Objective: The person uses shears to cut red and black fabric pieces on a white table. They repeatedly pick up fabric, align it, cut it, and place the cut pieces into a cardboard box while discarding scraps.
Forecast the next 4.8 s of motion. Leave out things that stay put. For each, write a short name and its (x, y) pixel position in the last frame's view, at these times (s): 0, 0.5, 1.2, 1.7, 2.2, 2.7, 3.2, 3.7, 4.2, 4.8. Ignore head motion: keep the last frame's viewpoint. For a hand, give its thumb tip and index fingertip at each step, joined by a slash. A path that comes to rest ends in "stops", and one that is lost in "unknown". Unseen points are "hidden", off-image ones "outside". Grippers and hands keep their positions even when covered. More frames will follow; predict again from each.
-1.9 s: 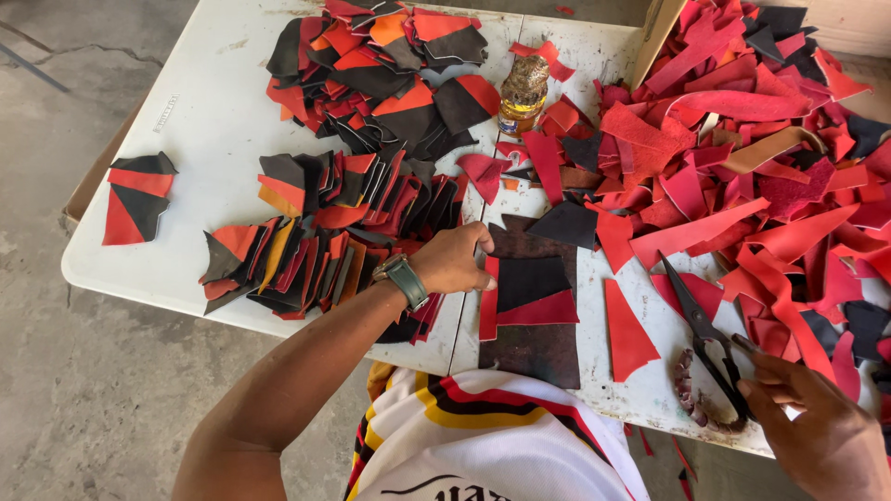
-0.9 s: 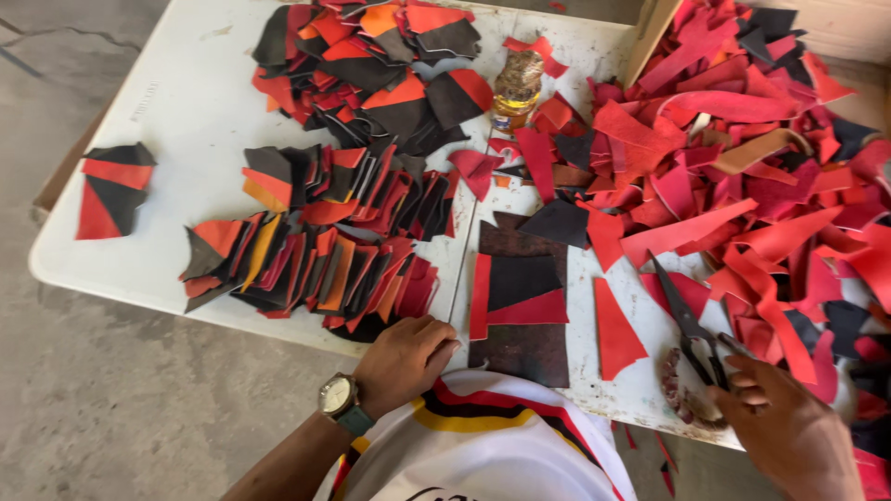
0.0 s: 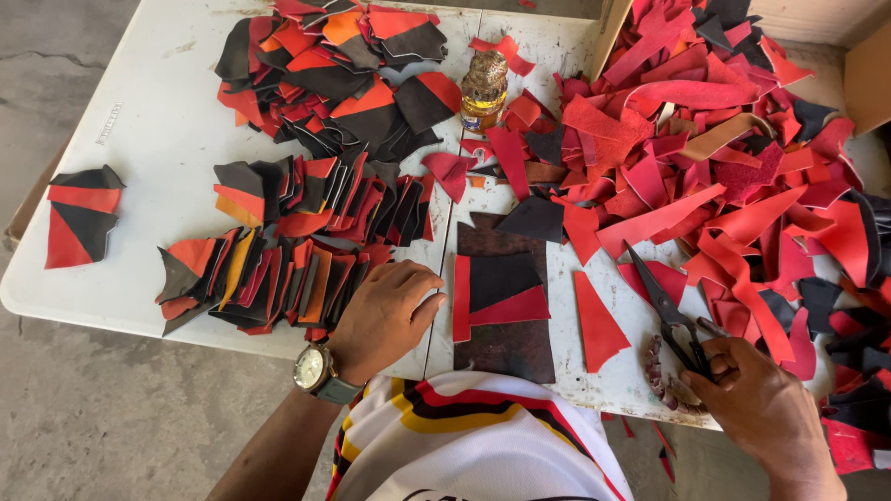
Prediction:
black shears with wrapped handles: (674, 323) (673, 324) (659, 292) (684, 249) (595, 264) (582, 266) (578, 268) (637, 304) (700, 328) (701, 332)
black and crimson patchwork panel with red edge strip: (501, 292) (510, 286) (549, 294) (570, 213) (542, 140) (547, 149) (544, 160) (509, 250) (484, 284) (485, 286)
left hand: (441, 301)/(436, 289) (518, 308)/(505, 257) (560, 272)/(564, 229) (597, 275)/(598, 225) (592, 194)/(590, 131) (593, 203)/(596, 144) (590, 209)/(589, 154) (466, 276)/(513, 229) (468, 270)/(475, 253) (470, 274)/(480, 253)
right hand: (689, 377)/(717, 351) (690, 378)/(711, 339) (586, 313)/(621, 314) (601, 260)/(630, 263) (565, 284)/(558, 293) (550, 278)/(554, 294) (546, 276)/(546, 298) (620, 312)/(617, 323) (689, 371)/(733, 356) (692, 366)/(725, 356)

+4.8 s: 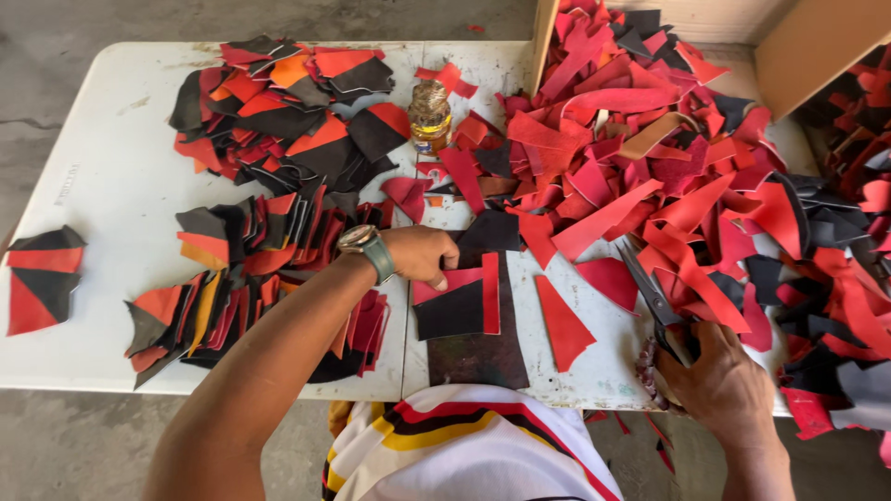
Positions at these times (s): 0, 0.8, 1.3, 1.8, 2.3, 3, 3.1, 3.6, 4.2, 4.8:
black shears with wrapped handles: (664, 320) (571, 288) (545, 287) (540, 282) (563, 282) (581, 301) (581, 306) (625, 307) stops
black and crimson patchwork panel with red edge strip: (458, 301) (485, 199) (492, 200) (490, 206) (505, 226) (521, 268) (521, 269) (466, 311) (466, 303) (461, 301)
left hand: (441, 291)/(449, 270) (511, 224)/(513, 212) (531, 230)/(532, 231) (528, 234)/(522, 245) (517, 316)/(497, 225) (516, 271)/(537, 241) (519, 272)/(543, 243) (472, 296)/(484, 265) (466, 275)/(462, 263) (422, 327)/(423, 267)
right hand: (661, 354)/(691, 341) (543, 304)/(547, 316) (517, 298)/(520, 315) (512, 302)/(516, 320) (533, 301)/(530, 315) (549, 308)/(551, 320) (547, 307)/(547, 323) (628, 326)/(628, 335) (620, 342)/(651, 325) (491, 348)/(498, 304)

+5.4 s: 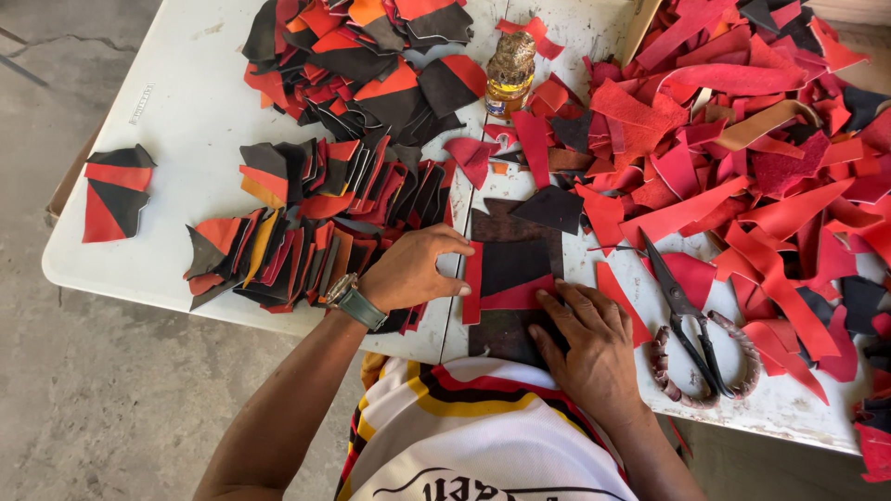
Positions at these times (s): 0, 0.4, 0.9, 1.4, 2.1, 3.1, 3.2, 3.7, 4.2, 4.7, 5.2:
wide red wedge of fabric: (621, 302) (621, 302) (621, 302) (621, 302) (641, 310) (643, 304) stops
long crimson fabric strip: hidden hidden hidden hidden hidden (674, 157) (701, 157) (569, 297) (563, 302) (563, 296) (598, 273)
left hand: (466, 294)/(469, 254) (469, 300)/(472, 253) (478, 307)/(514, 300) (500, 319)/(515, 302) (494, 334)/(523, 310) (495, 337)/(526, 313) (500, 334)/(525, 314) (593, 339)/(585, 279) (548, 279)/(540, 270) (556, 277)/(558, 261) (591, 251)/(603, 233)
right hand: (535, 329)/(544, 293) (538, 330)/(552, 289) (559, 373)/(563, 349) (563, 391)/(550, 368) (621, 314)/(626, 297) (697, 168)/(698, 160) (721, 180)/(724, 168) (589, 346)/(584, 331) (617, 357)/(613, 317) (594, 356)/(593, 308) (635, 315)/(633, 301)

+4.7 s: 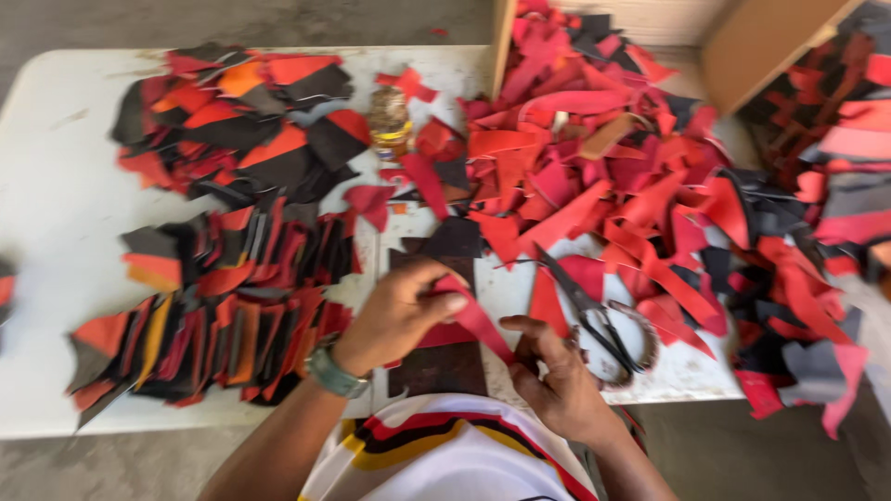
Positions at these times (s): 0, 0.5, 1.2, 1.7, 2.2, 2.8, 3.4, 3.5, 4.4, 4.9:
long crimson fabric strip: (476, 319) (500, 291) (500, 362) (499, 353) (460, 289) (446, 307) (480, 325) (489, 327) (486, 340) (484, 339)
bunch of long red fabric scraps: (659, 269) (659, 269) (659, 269) (659, 269) (659, 269) (704, 206) (614, 264) (614, 264) hidden hidden
left hand: (463, 303)/(464, 287) (486, 273)/(494, 254) (474, 338)/(472, 369) (472, 334)/(476, 363) (462, 302)/(475, 319) (445, 310)/(455, 323) (469, 307)/(453, 308) (476, 312)/(461, 310) (474, 325)/(464, 321) (469, 325)/(461, 324)
right hand: (517, 369)/(506, 324) (541, 323)/(537, 310) (490, 361)/(493, 324) (507, 363)/(501, 327) (665, 304)/(700, 261) (716, 250)/(713, 230) (691, 252)/(713, 221) (660, 259)/(660, 221) (682, 154)/(650, 124) (638, 244)/(652, 188)

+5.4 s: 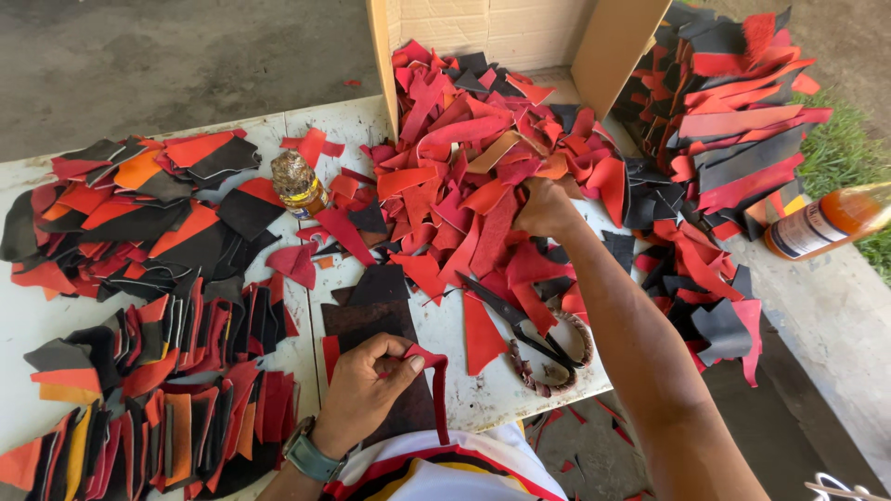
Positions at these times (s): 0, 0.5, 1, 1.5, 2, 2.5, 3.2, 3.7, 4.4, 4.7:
long crimson fabric strip: (437, 372) (427, 367) (422, 375) (413, 374) (389, 343) (402, 355) (417, 305) (482, 286) hidden hidden
small tapered red fabric piece: hidden hidden hidden hidden hidden hidden hidden hidden (426, 170) (448, 166)
black angular fabric piece: hidden hidden hidden (546, 112) (529, 168) (523, 218) stops
left hand: (420, 360)/(411, 360) (407, 356)/(399, 359) (403, 365)/(397, 364) (395, 366)/(390, 366) (367, 331)/(359, 341) (383, 325)/(376, 320) (378, 381)/(373, 377) (381, 381)/(374, 364) (391, 372)/(376, 339) (394, 358)/(373, 321)
right hand: (511, 222)/(514, 193) (529, 182)/(540, 158) (501, 212)/(511, 202) (553, 148)/(556, 139) (565, 155)/(559, 154) (406, 363)/(397, 334) (421, 305)/(425, 300) (497, 288)/(505, 294) (414, 181)/(417, 166) (463, 190)/(477, 179)

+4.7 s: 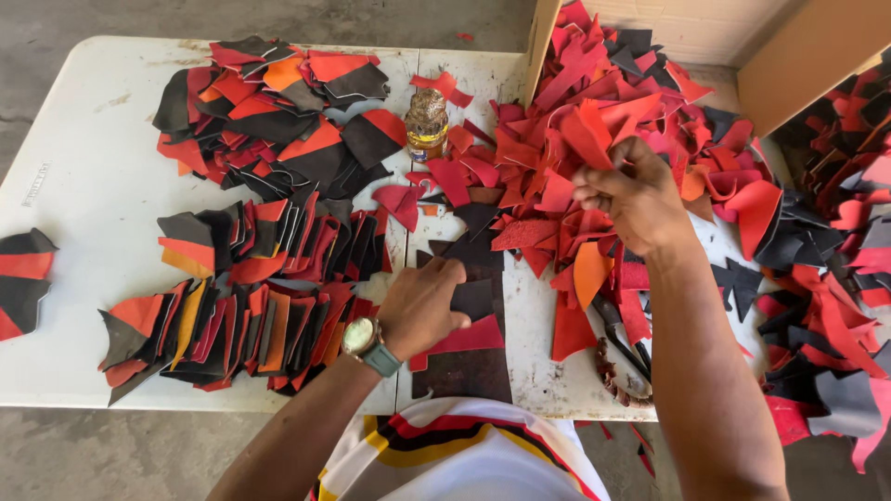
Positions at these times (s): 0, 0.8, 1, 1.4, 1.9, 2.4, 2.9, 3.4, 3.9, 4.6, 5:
black shears with wrapped handles: (614, 331) (614, 331) (614, 331) (614, 331) (610, 349) (637, 352) (613, 296) (661, 323) (615, 315) stops
small tapered red fabric piece: (586, 143) (513, 317) (508, 319) (505, 321) (526, 286) (451, 240) (506, 214) (477, 268) (467, 286) (467, 296) (469, 296)
orange fabric scrap: (590, 271) (590, 271) (590, 271) (590, 271) (590, 271) (588, 270) (574, 305) stops
left hand: (469, 321)/(458, 279) (457, 312)/(454, 287) (457, 313)/(454, 290) (458, 321)/(465, 306) (517, 294)/(520, 275) (448, 254)/(441, 212) (501, 237)/(509, 209) (469, 276)/(467, 253) (458, 292)/(457, 274) (458, 301)/(461, 285) (459, 302)/(462, 286)
right hand: (594, 173)/(613, 165) (521, 347)/(523, 302) (519, 352)/(518, 302) (514, 356)/(504, 309) (588, 333)/(584, 312) (653, 383)/(652, 329) (567, 328)/(573, 296) (627, 330)/(638, 313) (629, 315)/(641, 286) (675, 184)/(675, 179) (696, 192)/(696, 180)

